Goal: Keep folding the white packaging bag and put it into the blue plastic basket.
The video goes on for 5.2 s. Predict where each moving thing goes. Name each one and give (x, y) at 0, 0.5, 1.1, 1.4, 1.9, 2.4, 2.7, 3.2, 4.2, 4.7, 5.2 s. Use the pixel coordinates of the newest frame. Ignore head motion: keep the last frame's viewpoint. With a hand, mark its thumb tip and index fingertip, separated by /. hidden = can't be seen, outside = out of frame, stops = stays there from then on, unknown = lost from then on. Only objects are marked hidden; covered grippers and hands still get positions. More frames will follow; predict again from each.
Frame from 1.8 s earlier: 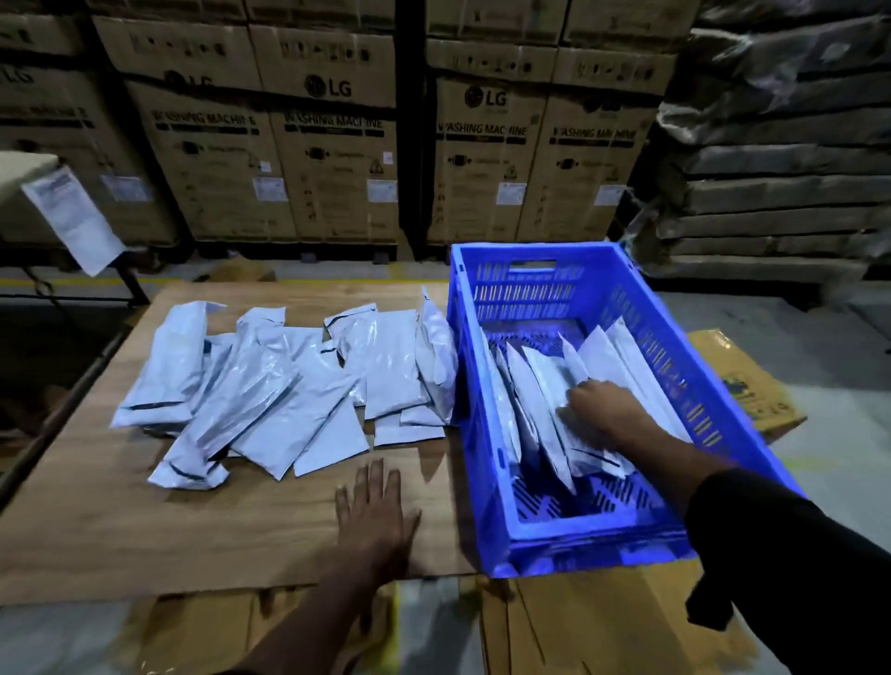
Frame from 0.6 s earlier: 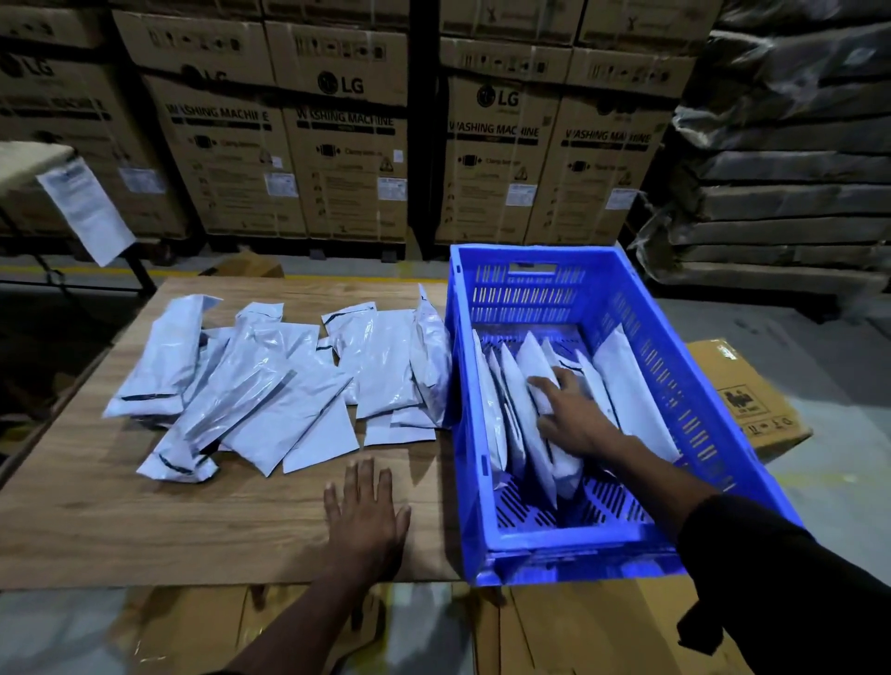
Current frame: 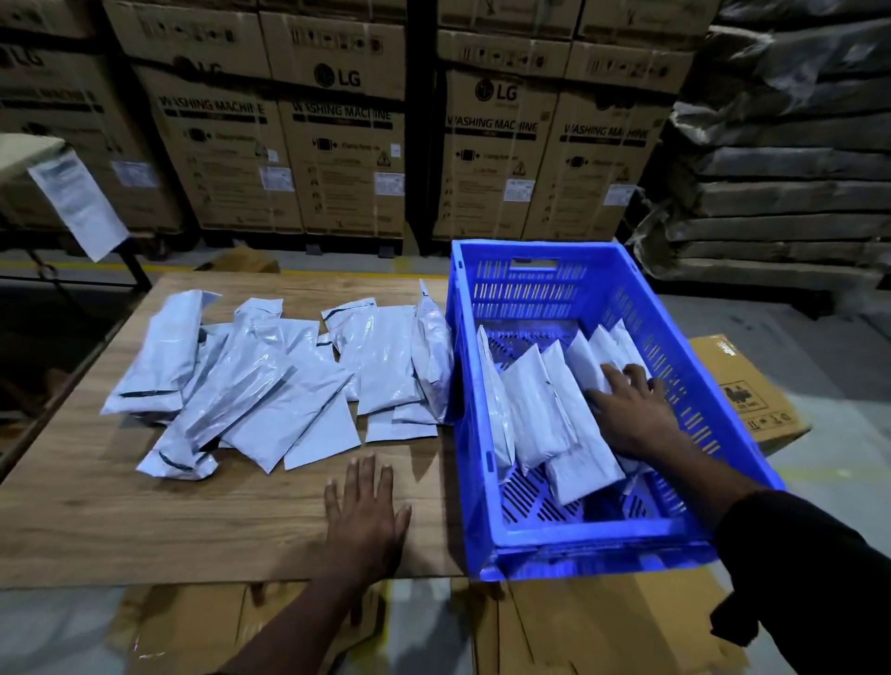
white packaging bag: (633, 365) (633, 382) (633, 382) (636, 379) (632, 378) (589, 371) (582, 366) (586, 372) (572, 378) (568, 417) (568, 417)
bunch of white packaging bags: (561, 411) (552, 409) (544, 405) (552, 403) (552, 405) (535, 401) (529, 402) (535, 405) (529, 409) (525, 420) (525, 420)
left hand: (406, 515)/(384, 496) (405, 515)/(383, 493) (403, 503)/(382, 492) (403, 515)/(383, 490) (400, 497)/(381, 486) (403, 518)/(384, 492) (402, 497)/(384, 489) (401, 497)/(382, 486) (400, 524)/(385, 494) (360, 515)/(351, 502) (323, 529)/(323, 495)
right hand: (591, 417)/(591, 402) (541, 411)/(532, 380) (561, 420)/(549, 402) (578, 419)/(586, 393) (583, 427)/(573, 387) (553, 422)/(541, 387) (528, 406)/(549, 359) (535, 403)/(582, 355) (529, 394)/(565, 364) (457, 321)/(465, 302) (402, 416)/(411, 385)

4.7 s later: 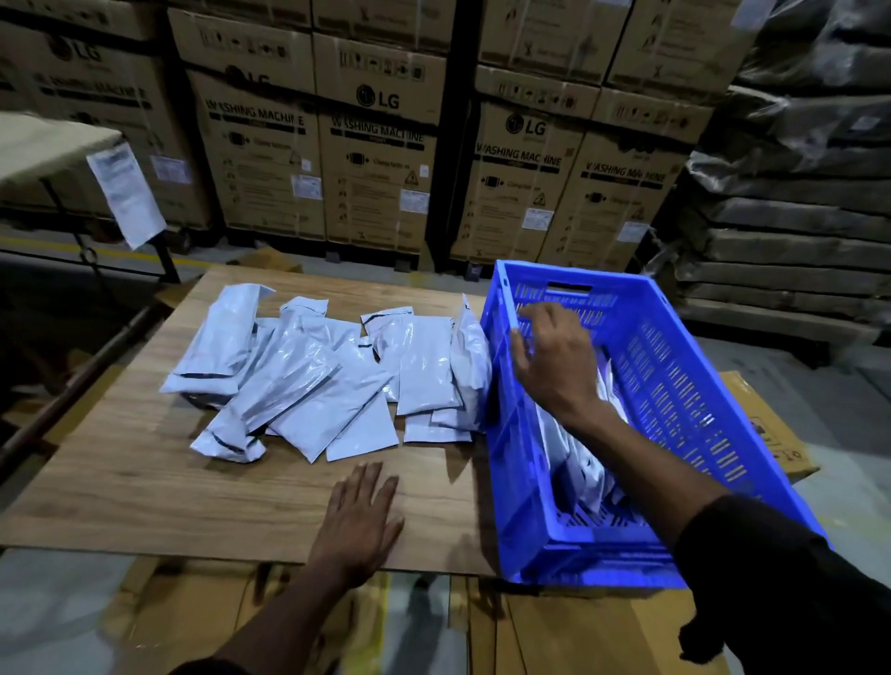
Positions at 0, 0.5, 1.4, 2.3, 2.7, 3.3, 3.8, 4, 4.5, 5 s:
white packaging bag: (471, 365) (470, 352) (373, 481) (370, 492) (366, 499) stops
left hand: (398, 511)/(384, 499) (362, 521)/(359, 489) (315, 546)/(286, 473) (358, 517)/(352, 499) (358, 504)/(348, 468) (359, 510)/(350, 476) (358, 510)/(349, 478) (359, 512)/(349, 478) (358, 509)/(351, 481) (345, 506)/(339, 479)
right hand: (517, 332)/(524, 316) (442, 419)/(451, 391) (412, 559)/(379, 513) (370, 496)/(383, 470) (370, 498)/(372, 464) (371, 509)/(374, 472) stops

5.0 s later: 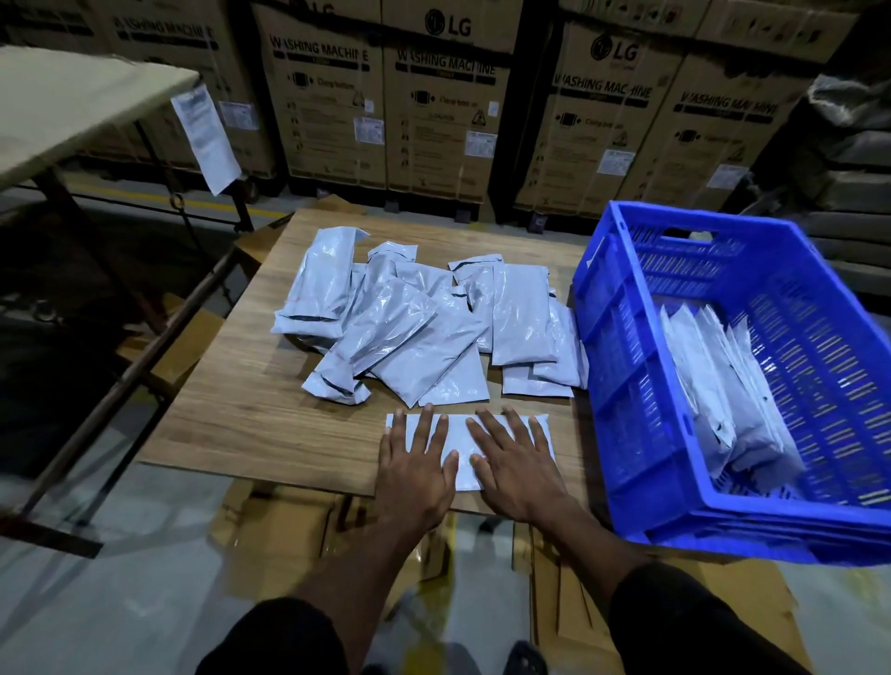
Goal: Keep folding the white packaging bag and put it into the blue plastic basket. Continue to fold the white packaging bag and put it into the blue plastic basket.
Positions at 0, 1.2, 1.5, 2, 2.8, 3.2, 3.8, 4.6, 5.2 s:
white packaging bag: (466, 450) (467, 448) (464, 448) (468, 448) (469, 449) (465, 439) (453, 416) (693, 263) (798, 358)
left hand: (452, 451)/(441, 424) (461, 451)/(451, 425) (452, 461)/(442, 424) (472, 462)/(461, 424) (452, 472)/(446, 429) (463, 479)/(451, 427) (424, 448)/(443, 404) (517, 458)/(506, 418) (538, 455)/(521, 417)
right hand: (477, 455)/(474, 419) (501, 450)/(493, 415) (474, 455)/(478, 430) (489, 454)/(491, 421) (483, 491)/(479, 438) (502, 477)/(483, 431) (485, 472)/(481, 468) (711, 305)/(701, 267) (803, 392)/(793, 388)

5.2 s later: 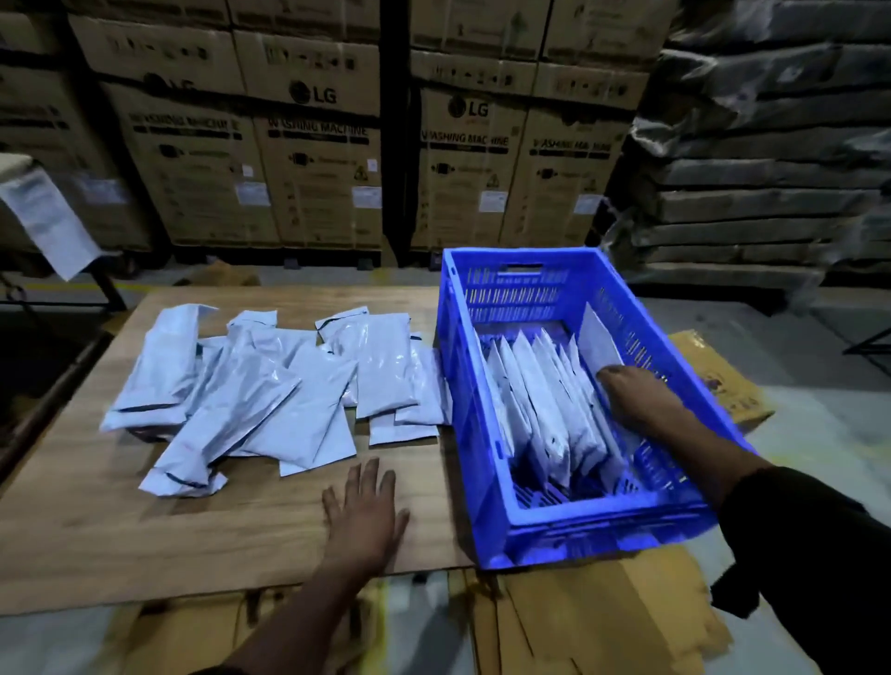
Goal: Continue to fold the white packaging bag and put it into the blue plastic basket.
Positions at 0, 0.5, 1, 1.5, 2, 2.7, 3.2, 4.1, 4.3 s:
white packaging bag: (607, 367) (596, 396) stops
white packaging bag: (384, 363) (384, 363) (384, 363) (386, 362) (389, 369) (350, 481) (353, 509) stops
left hand: (406, 504)/(390, 468) (401, 516)/(385, 495) (325, 531)/(313, 503) (321, 517)/(305, 469) (319, 514)/(298, 468) (301, 486)/(295, 456) (333, 512)/(326, 487) (330, 526)/(328, 492) (331, 527)/(330, 493)
right hand: (617, 396)/(611, 394) (572, 379)/(569, 368) (374, 395)/(374, 388) (359, 402)/(369, 367) (377, 407)/(386, 379) (393, 549)/(358, 496) (385, 543)/(353, 518) (345, 524)/(347, 484) (341, 523)/(342, 481)

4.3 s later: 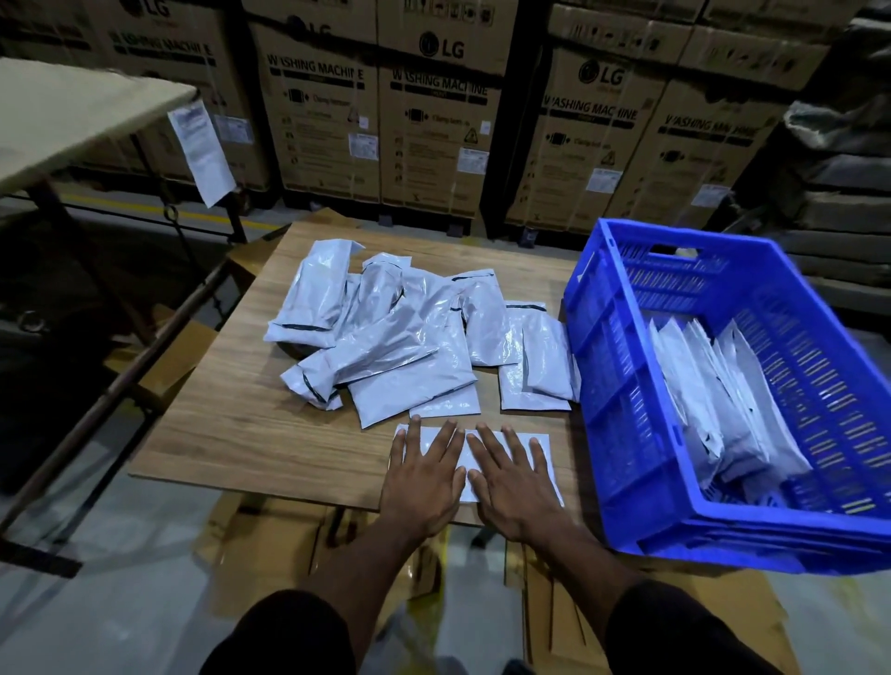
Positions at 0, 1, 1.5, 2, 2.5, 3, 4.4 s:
white packaging bag: (475, 465) (474, 467) (478, 471) (470, 467) (459, 452) (439, 442) (460, 472)
left hand: (459, 473)/(454, 441) (453, 486)/(444, 444) (446, 482)/(438, 445) (447, 486)/(436, 446) (425, 507)/(431, 449) (409, 467)/(414, 420) (444, 477)/(438, 452)
right hand: (475, 470)/(473, 432) (498, 476)/(509, 433) (464, 486)/(464, 454) (477, 494)/(480, 439) (498, 482)/(496, 471) (479, 483)/(474, 485) (456, 484)/(451, 445)

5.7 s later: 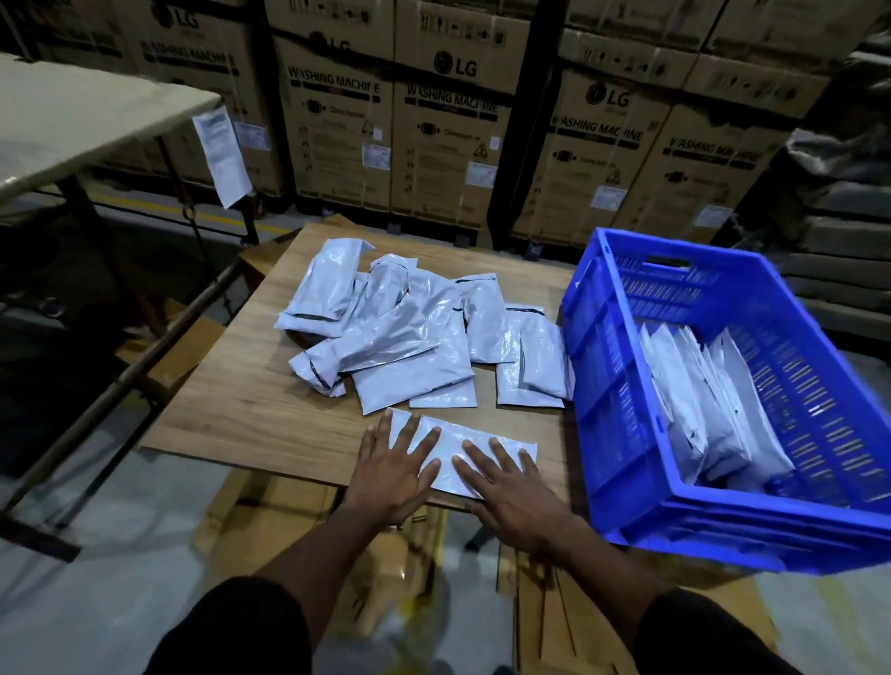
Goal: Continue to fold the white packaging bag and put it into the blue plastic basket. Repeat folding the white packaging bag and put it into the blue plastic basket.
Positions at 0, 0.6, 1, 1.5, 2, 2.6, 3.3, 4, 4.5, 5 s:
white packaging bag: (458, 455) (452, 443) (459, 437) (467, 453) (466, 454) (462, 453) (465, 452) (472, 447) (533, 394) (761, 311)
left hand: (437, 460)/(433, 435) (384, 488)/(407, 443) (422, 445)/(416, 393) (441, 470)/(422, 451) (441, 468)/(439, 440) (441, 474)/(441, 435) (447, 470)/(444, 435) (409, 466)/(436, 441) (451, 457)/(445, 420) (515, 473)/(505, 432)
right hand: (468, 499)/(459, 455) (486, 502)/(463, 489) (500, 450)/(471, 427) (468, 484)/(469, 468) (455, 471)/(453, 426) (477, 472)/(480, 429) (490, 501)/(489, 481) (487, 519)/(459, 504) (525, 400)/(515, 387) (756, 311)/(737, 292)

